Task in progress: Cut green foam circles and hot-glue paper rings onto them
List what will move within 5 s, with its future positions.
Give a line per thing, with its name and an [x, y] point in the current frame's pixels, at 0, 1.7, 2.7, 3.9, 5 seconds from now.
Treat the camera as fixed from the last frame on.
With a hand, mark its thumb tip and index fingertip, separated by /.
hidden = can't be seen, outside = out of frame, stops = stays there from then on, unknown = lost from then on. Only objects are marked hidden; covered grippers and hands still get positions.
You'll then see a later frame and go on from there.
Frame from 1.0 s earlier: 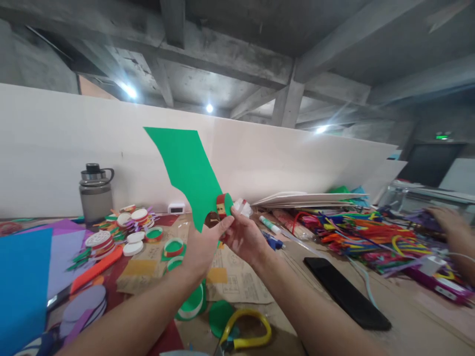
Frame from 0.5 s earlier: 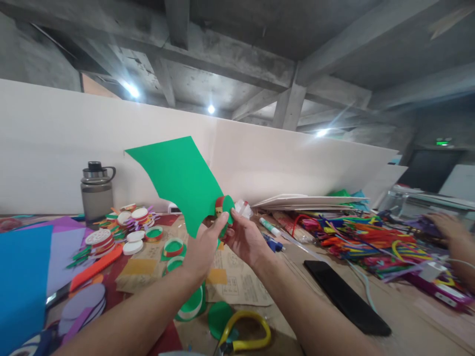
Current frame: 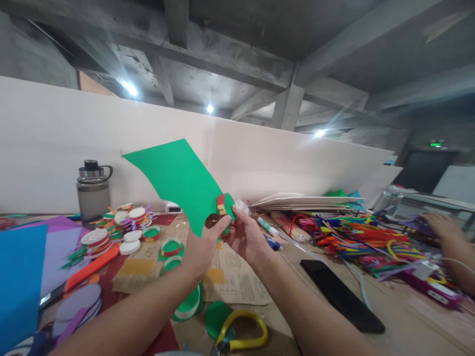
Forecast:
green foam sheet: [178, 180] [190, 212] [211, 223] [218, 216] [204, 229]
red round lid with green foam top: [226, 207] [233, 212] [217, 220] [217, 215] [216, 211]
red and white pen: hidden [246, 203] [231, 223] [240, 237] [257, 224]
left hand: [229, 217]/[225, 209] [164, 188]/[164, 182] [220, 230]/[228, 222] [216, 221]/[220, 215] [223, 215]/[222, 206]
right hand: [231, 207]/[228, 209] [232, 210]/[244, 218] [221, 230]/[221, 216] [224, 228]/[221, 225] [240, 215]/[239, 215]

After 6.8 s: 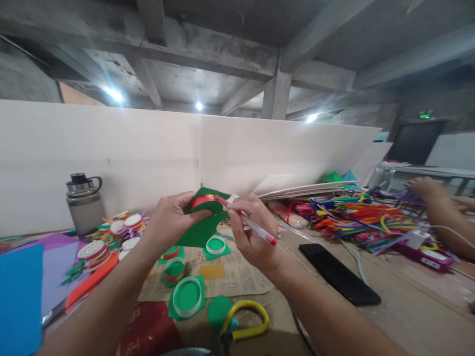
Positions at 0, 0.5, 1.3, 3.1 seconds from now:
green foam sheet: [200, 227] [204, 228] [215, 233] [183, 213]
red round lid with green foam top: [207, 205] [200, 201] [196, 195] [241, 233]
red and white pen: [252, 225] [250, 221] [251, 204] [253, 232]
left hand: [211, 211]/[210, 202] [204, 207]/[206, 196] [199, 198]/[201, 189] [165, 201]/[162, 191]
right hand: [232, 214]/[229, 209] [232, 212]/[229, 209] [240, 201]/[232, 192] [248, 230]/[243, 228]

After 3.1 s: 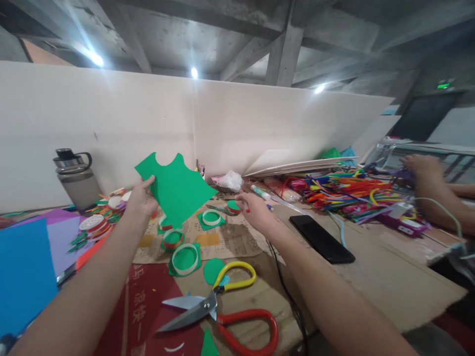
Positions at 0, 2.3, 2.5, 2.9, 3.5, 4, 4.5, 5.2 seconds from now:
green foam sheet: [177, 189] [168, 164] [165, 148] [187, 149] [211, 160] [218, 148] [209, 151] [207, 148]
red and white pen: [246, 206] hidden hidden [249, 224] stops
scissors with red and yellow handles: [217, 305] [227, 233] [216, 209] [214, 217] [217, 216] stops
left hand: [157, 177]/[153, 167] [142, 179]/[135, 182] [146, 172]/[143, 175] [175, 174]/[172, 176] [196, 186]/[193, 188] [197, 186]/[191, 185] [200, 187]/[196, 188] [202, 187]/[197, 187]
right hand: [241, 204]/[236, 202] [224, 238]/[213, 210] [207, 219]/[203, 189] [202, 216]/[201, 207] [205, 212]/[204, 201] [207, 214]/[207, 201] [206, 215]/[204, 207] [205, 215]/[205, 206]

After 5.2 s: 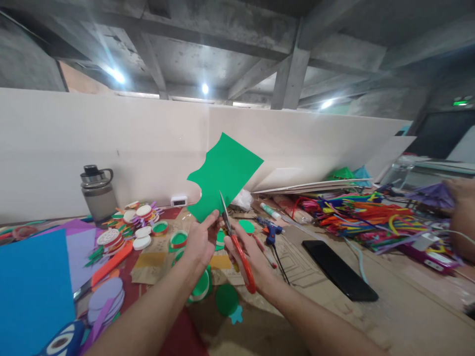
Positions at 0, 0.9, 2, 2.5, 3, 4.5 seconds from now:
green foam sheet: [226, 173] [230, 175] [239, 184] [242, 197] [244, 205] [224, 255]
scissors with red and yellow handles: [235, 238] [234, 241] [235, 241] [234, 242] hidden [246, 229]
left hand: [219, 211]/[214, 210] [214, 207]/[208, 208] [212, 212]/[209, 208] [205, 209]/[203, 207] [204, 213]/[202, 211] unknown
right hand: [222, 239]/[220, 229] [221, 240]/[219, 235] [223, 238]/[222, 240] [223, 243]/[223, 244] unknown

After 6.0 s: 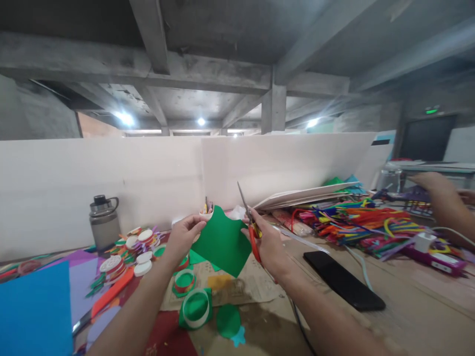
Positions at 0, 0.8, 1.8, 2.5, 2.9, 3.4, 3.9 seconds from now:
green foam sheet: [222, 242] [220, 229] [216, 238] [198, 245] [191, 256] [191, 275] [191, 272]
scissors with red and yellow handles: [252, 225] [256, 234] [248, 247] [242, 253] [244, 253] [242, 260] [243, 262]
right hand: [244, 229]/[247, 207] [244, 228]/[249, 220] [235, 242]/[237, 244] [230, 248]/[234, 256] [232, 253]/[237, 259] [230, 260]/[241, 268] [233, 260]/[240, 269]

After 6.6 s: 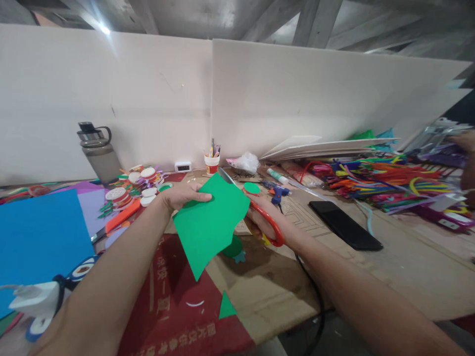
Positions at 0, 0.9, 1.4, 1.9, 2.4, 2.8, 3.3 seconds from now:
green foam sheet: [210, 221] [201, 158] [203, 161] [195, 165] [170, 172] [170, 176] [174, 176]
scissors with red and yellow handles: [257, 211] [257, 195] [258, 196] [259, 204] [247, 227] stops
left hand: [213, 197]/[220, 196] [189, 150]/[189, 147] [194, 152]/[195, 149] [185, 159]/[185, 157] [165, 167]/[170, 164] [161, 171]/[166, 168] [162, 173]/[166, 169]
right hand: [238, 207]/[243, 211] [249, 188]/[248, 195] [248, 187]/[250, 196] [243, 200]/[250, 207] [254, 231]/[239, 225] [241, 211]/[239, 209] [230, 207]/[231, 201]

